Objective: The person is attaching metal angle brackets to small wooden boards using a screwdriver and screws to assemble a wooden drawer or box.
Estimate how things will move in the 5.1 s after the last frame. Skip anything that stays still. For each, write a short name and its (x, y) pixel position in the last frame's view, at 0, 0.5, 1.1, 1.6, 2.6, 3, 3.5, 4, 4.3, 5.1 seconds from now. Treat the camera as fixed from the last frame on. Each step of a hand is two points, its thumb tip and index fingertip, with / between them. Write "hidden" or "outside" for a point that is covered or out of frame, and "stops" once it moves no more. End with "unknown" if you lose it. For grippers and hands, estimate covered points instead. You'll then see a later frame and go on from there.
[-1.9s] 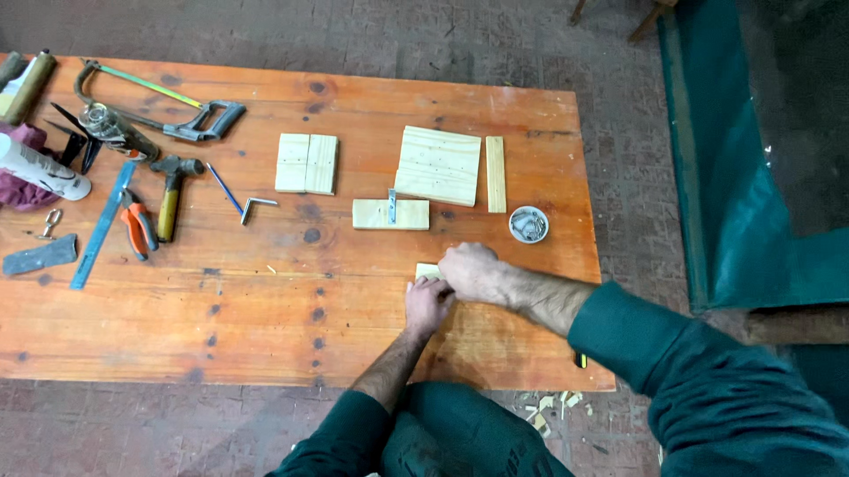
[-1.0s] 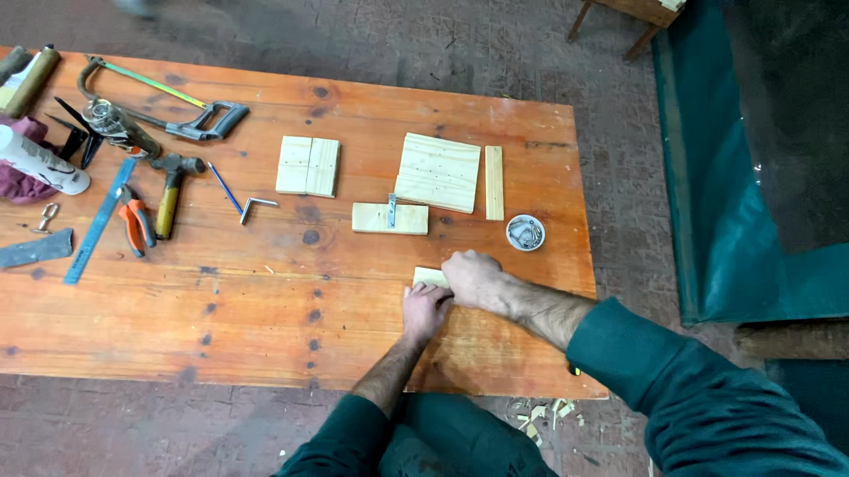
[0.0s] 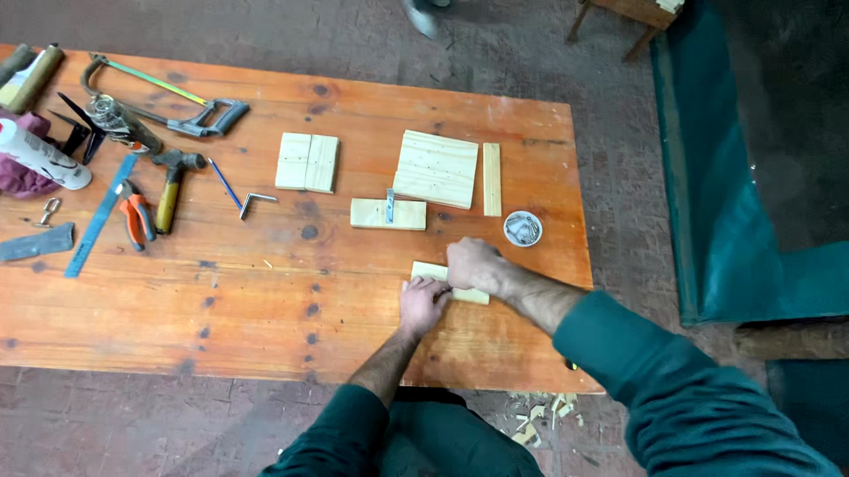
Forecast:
small wooden board with attached metal bracket: (450, 284) (450, 284) (449, 286) (448, 287) (460, 235) (456, 227) stops
screwdriver with black and green handle: hidden (510, 316) (522, 312) (514, 320) (514, 320) (514, 320) (514, 320) (514, 320) (505, 316) (366, 246)
left hand: (451, 295)/(450, 290) (450, 295)/(448, 292) (446, 297)/(442, 291) (444, 302)/(447, 296) (422, 298)/(421, 296) (422, 297)/(422, 294) (423, 299)/(422, 294) (424, 297)/(422, 293) (426, 290)/(423, 286) (296, 243)/(300, 248)
right hand: (455, 271)/(459, 271) (525, 330)/(520, 316) (517, 319)/(528, 311) (451, 266)/(446, 258) (464, 214)/(462, 215) (458, 203)/(456, 205) (491, 218)/(491, 221) (506, 300)/(521, 300) (503, 318)/(508, 314) (357, 257)/(359, 251)

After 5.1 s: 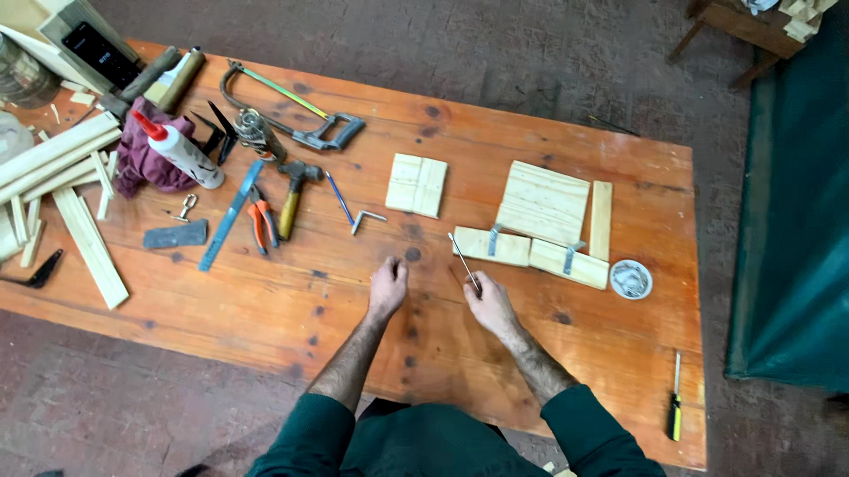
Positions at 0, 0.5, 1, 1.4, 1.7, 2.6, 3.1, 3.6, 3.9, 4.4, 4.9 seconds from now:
screwdriver with black and green handle: (470, 273) (438, 264) (448, 270) (454, 266) (462, 255) (561, 315) (568, 311) (573, 308) (585, 314) (601, 333) (613, 347)
small wooden board with pilot holes: (403, 183) (403, 183) (401, 181) (392, 181) (421, 217) (535, 334) (539, 334) (538, 330) (547, 331) stops
left hand: (404, 261)/(404, 265) (393, 211)/(380, 197) (408, 214)/(385, 186) (389, 222)/(373, 188) (415, 259)/(399, 231) (512, 326)/(503, 298) (517, 338)/(515, 308) (516, 335)/(512, 308) (514, 316)/(510, 296) (551, 313)/(551, 304) (574, 312)/(574, 307)
right hand: (465, 286)/(466, 279) (431, 278)/(432, 273) (440, 282)/(440, 280) (442, 279)/(442, 275) (442, 267)/(441, 259) (560, 334)/(553, 328) (567, 327)/(561, 321) (565, 327)/(564, 314) (591, 325)/(585, 321) (605, 345)/(608, 336) (630, 293)/(627, 286)

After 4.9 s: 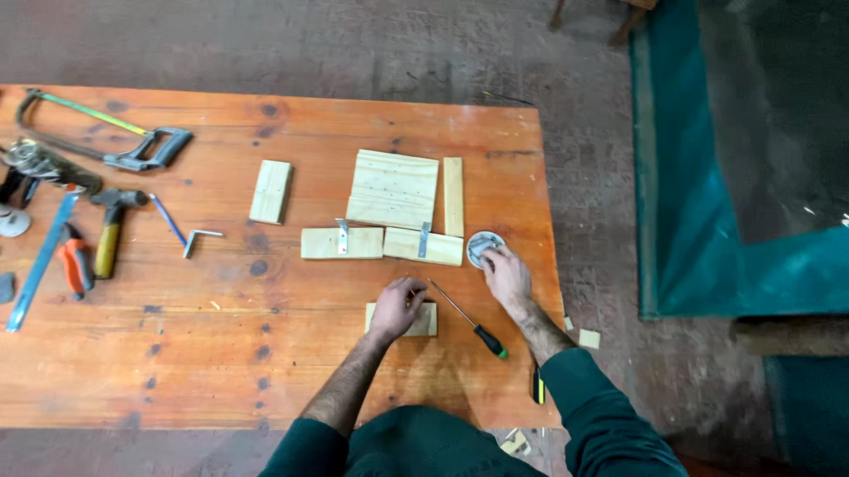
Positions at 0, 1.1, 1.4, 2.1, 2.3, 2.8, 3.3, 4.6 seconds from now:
metal angle bracket: (196, 235) (196, 235) (196, 235) (203, 231) (203, 229) (212, 248) (323, 279) (407, 324)
left hand: (426, 293)/(426, 288) (283, 294)/(282, 287) (219, 278)/(214, 273) (207, 253)/(195, 252) (203, 250)/(194, 248) (215, 273)/(203, 253) (318, 296)/(311, 268) (411, 350)/(407, 309)
right hand: (482, 263)/(480, 256) (307, 299)/(304, 293) (236, 295)/(230, 288) (233, 292)/(231, 283) (235, 293)/(232, 285) (251, 286)/(245, 281) (330, 270)/(328, 263) (411, 317)/(408, 312)

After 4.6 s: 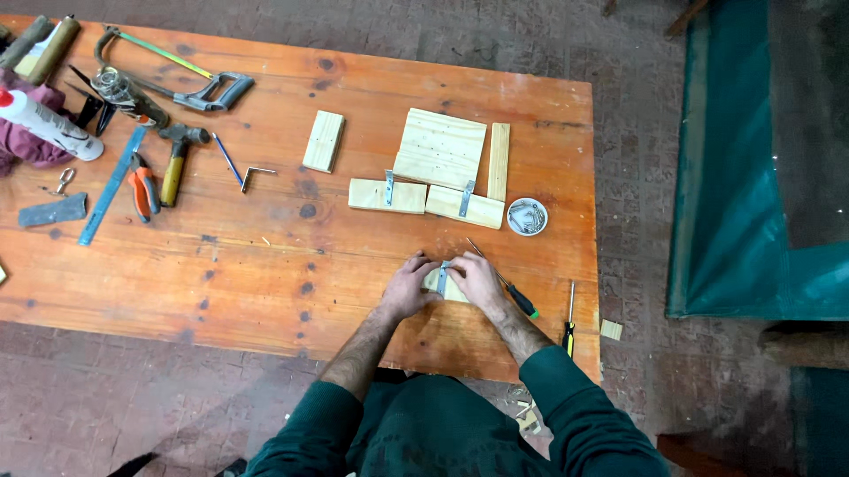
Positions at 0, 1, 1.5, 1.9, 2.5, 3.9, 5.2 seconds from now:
left hand: (443, 302)/(442, 263) (445, 300)/(442, 264) (442, 297)/(442, 264) (443, 298)/(442, 265) (441, 270)/(442, 266) (426, 266)/(427, 259) (438, 279)/(443, 272)
right hand: (447, 270)/(444, 265) (448, 272)/(446, 266) (448, 272)/(446, 265) (447, 273)/(445, 265) (466, 267)/(462, 254) (456, 274)/(459, 271) (445, 295)/(441, 287)

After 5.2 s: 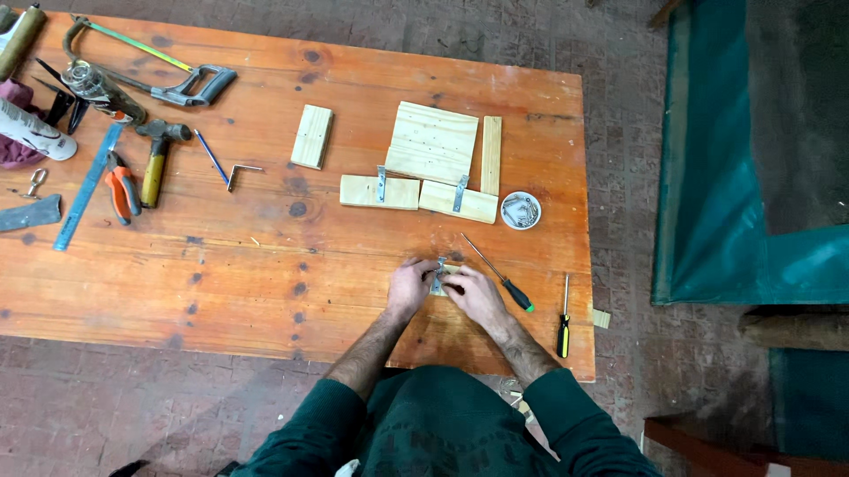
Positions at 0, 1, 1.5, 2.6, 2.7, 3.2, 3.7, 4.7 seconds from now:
screwdriver with black and green handle: (501, 276) (505, 277) (519, 228) (458, 248) (458, 247) (451, 249) (443, 251) (441, 254)
right hand: (442, 289)/(438, 282) (510, 295)/(519, 285) (528, 247)/(536, 231) (446, 251)/(452, 243) (445, 251)/(452, 243) (437, 255)/(447, 228) (432, 250)/(450, 240) (442, 246)/(452, 244)

